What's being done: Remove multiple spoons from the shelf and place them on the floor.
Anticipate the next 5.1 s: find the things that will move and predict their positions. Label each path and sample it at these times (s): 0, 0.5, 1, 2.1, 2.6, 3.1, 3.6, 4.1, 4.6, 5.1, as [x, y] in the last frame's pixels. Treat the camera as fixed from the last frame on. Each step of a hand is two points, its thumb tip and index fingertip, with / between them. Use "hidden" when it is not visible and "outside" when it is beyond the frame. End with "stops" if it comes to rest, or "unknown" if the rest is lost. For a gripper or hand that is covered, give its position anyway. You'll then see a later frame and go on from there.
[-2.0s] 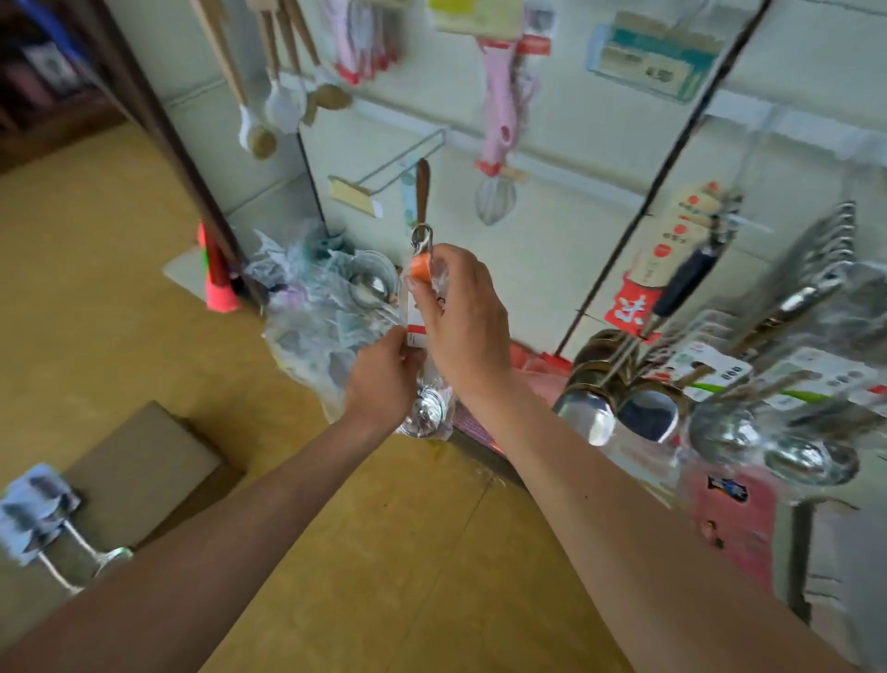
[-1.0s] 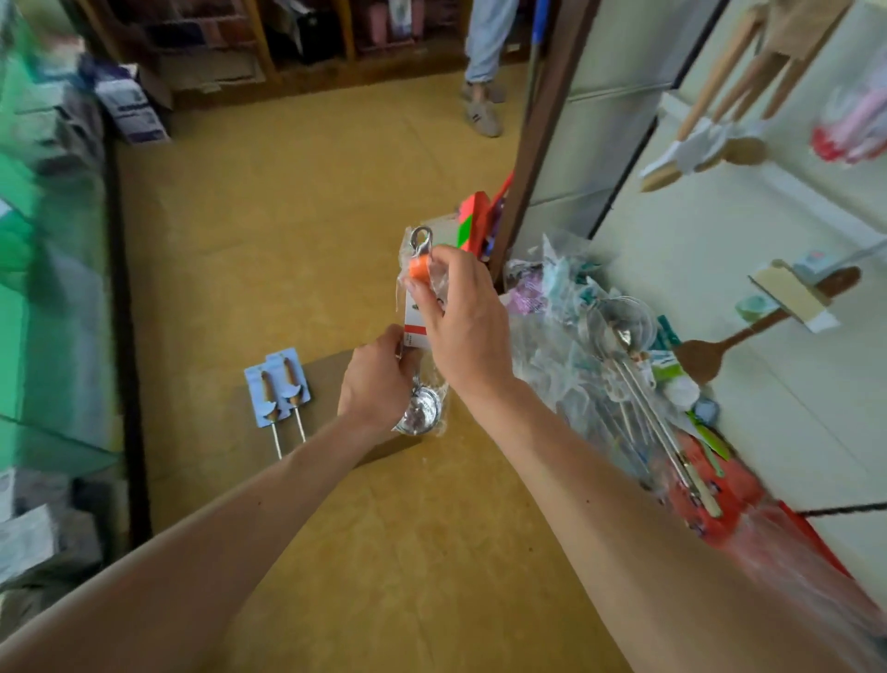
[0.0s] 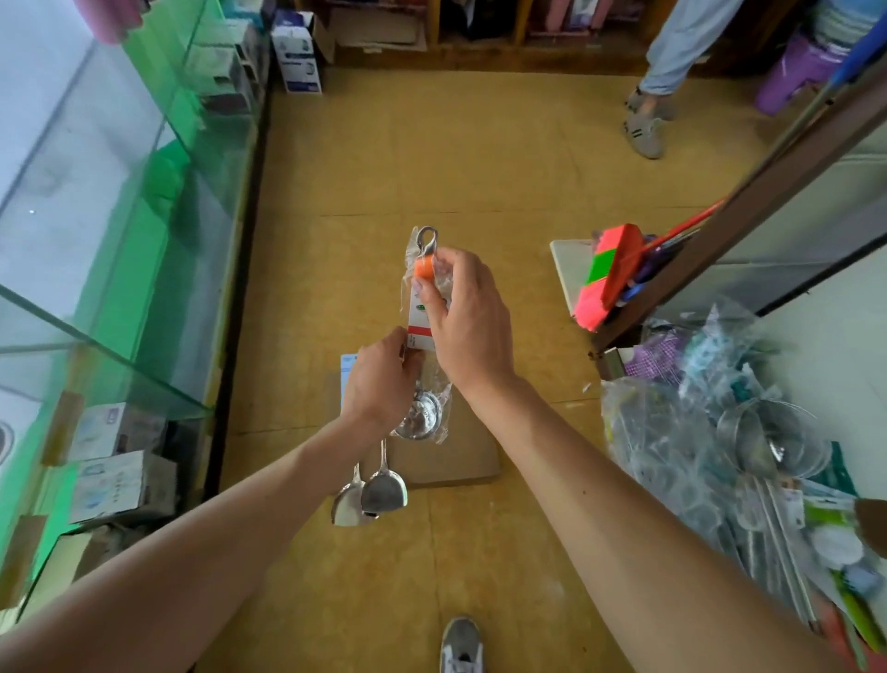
wrapped steel ladle with orange handle and red-striped label: [423, 340] [413, 345] [425, 401] [412, 422] [411, 408] [412, 420] stops
left hand: [412, 351]/[414, 352] [410, 345]/[411, 345] [420, 395]/[418, 399] [411, 419]/[407, 415] [420, 387]/[407, 382] [551, 273]/[520, 244] outside unknown
right hand: [423, 277]/[438, 257] [415, 282]/[422, 268] [420, 342]/[426, 335] [407, 379]/[418, 362] [435, 356]/[453, 341] [571, 257]/[600, 246] outside unknown

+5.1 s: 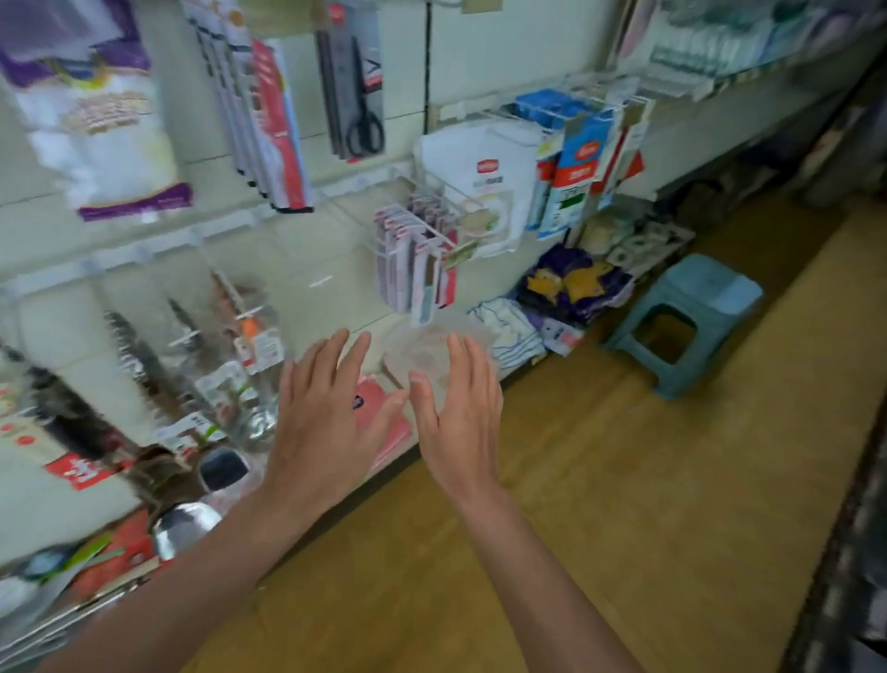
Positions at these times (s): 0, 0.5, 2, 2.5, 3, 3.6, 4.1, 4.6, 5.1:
wrapped steel ladle with orange handle and white price tag: [263, 364] [263, 364] [263, 364] [263, 364] [263, 364] [273, 358] [265, 357] [271, 369] [278, 409]
left hand: [400, 390]/[364, 335] [448, 278]/[417, 251] [358, 370]/[287, 385] [356, 367]/[295, 386] [352, 366]/[300, 379] [301, 376]/[267, 376] [278, 367]/[254, 374] [281, 372]/[277, 379] [296, 400]/[288, 418]
right hand: [419, 371]/[453, 334] [459, 262]/[482, 239] [350, 342]/[324, 301] [336, 348]/[306, 314] [339, 352]/[309, 322] [281, 353]/[270, 316] [264, 335]/[265, 327] [262, 339]/[262, 332] [258, 376]/[245, 369]

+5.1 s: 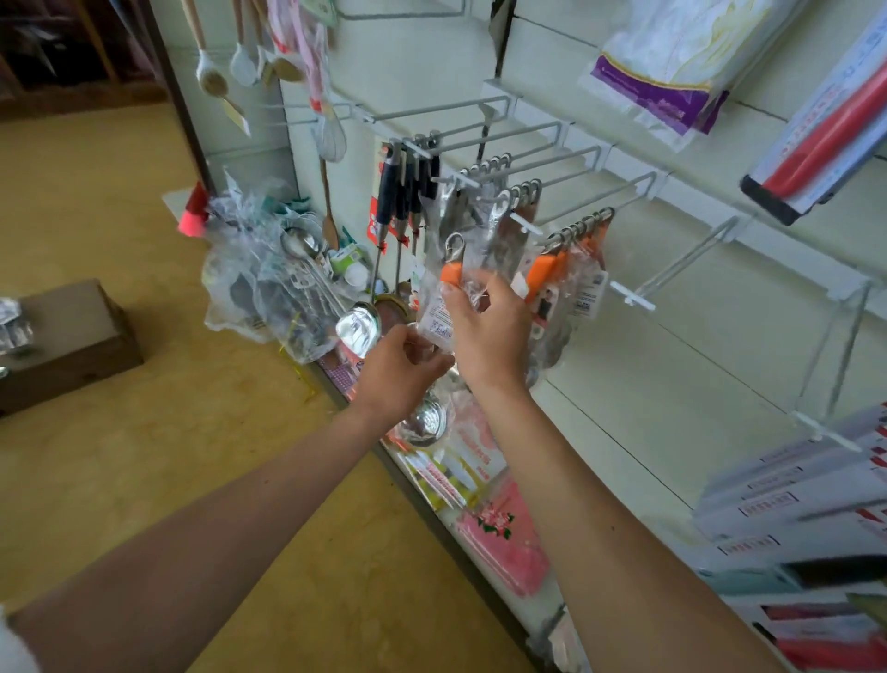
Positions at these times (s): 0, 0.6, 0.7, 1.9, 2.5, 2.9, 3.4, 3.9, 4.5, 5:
wrapped steel ladle with orange handle and white price tag: [438, 340] [41, 344] outside outside outside outside outside outside outside outside
left hand: [451, 355]/[428, 354] [43, 378]/[42, 371] outside outside outside outside outside outside outside outside
right hand: [451, 280]/[464, 269] outside outside outside outside outside outside outside outside outside

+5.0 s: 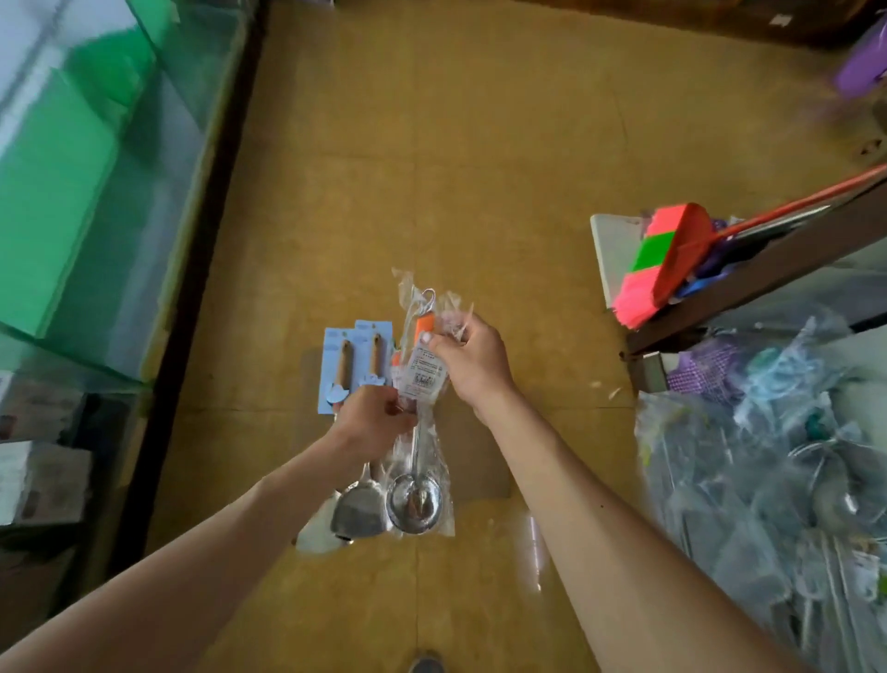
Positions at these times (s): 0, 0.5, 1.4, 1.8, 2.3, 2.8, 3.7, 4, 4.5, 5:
wrapped steel ladle with orange handle and white price tag: [419, 409] [433, 414] [436, 408] [438, 417] stops
left hand: [410, 419]/[407, 425] [427, 428]/[430, 426] [399, 371]/[389, 357] [418, 261]/[393, 246] [615, 194]/[562, 163] unknown
right hand: [425, 336]/[439, 333] [439, 406]/[453, 381] [438, 382]/[454, 359] [475, 302]/[496, 276] [666, 235]/[691, 211] unknown

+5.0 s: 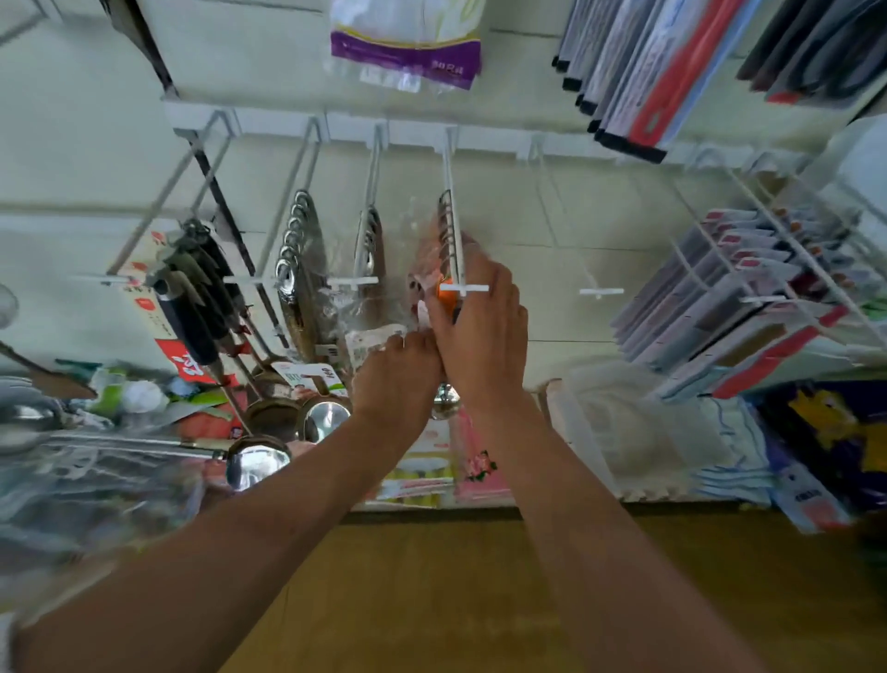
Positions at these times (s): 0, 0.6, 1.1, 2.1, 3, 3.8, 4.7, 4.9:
unwrapped steel ladle with orange handle: [446, 340] [455, 342] [457, 356] [423, 433] outside outside hidden hidden
left hand: [408, 362]/[419, 341] [441, 369]/[447, 380] [450, 378]/[465, 402] [421, 447]/[429, 457] outside outside unknown
right hand: [427, 295]/[469, 261] [439, 293]/[461, 272] [438, 304]/[456, 287] [403, 383]/[429, 360] outside unknown

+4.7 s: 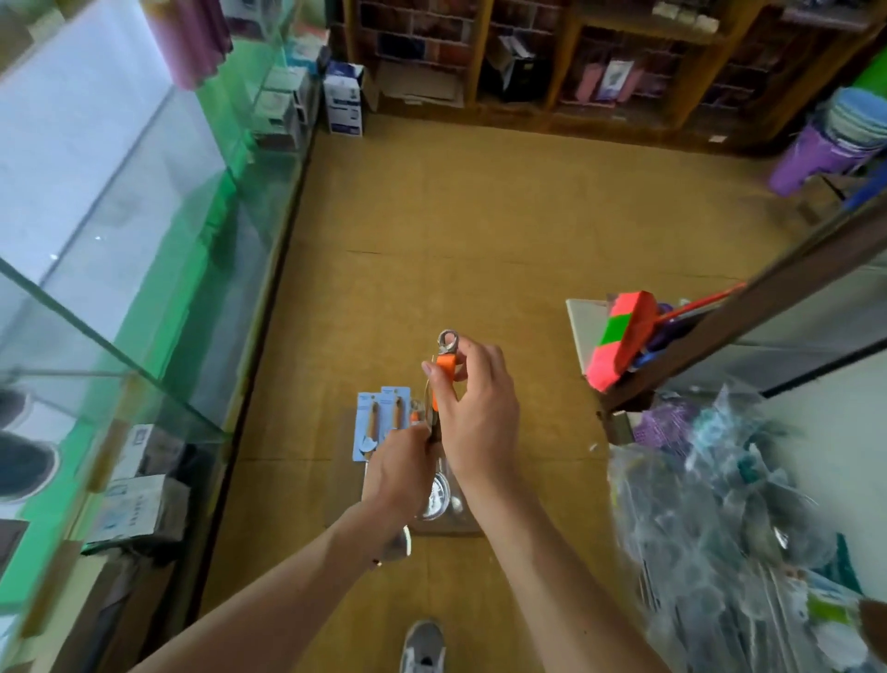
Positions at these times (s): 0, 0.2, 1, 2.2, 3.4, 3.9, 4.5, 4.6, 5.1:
unwrapped steel ladle with orange handle: [437, 423] [434, 380] [416, 422] [410, 433] hidden hidden hidden hidden hidden
left hand: [427, 444]/[430, 461] [424, 405]/[431, 415] [419, 433]/[417, 444] [408, 410]/[398, 408] outside unknown
right hand: [428, 361]/[450, 343] [429, 320]/[444, 306] [409, 377]/[420, 364] [411, 388]/[421, 378] outside unknown

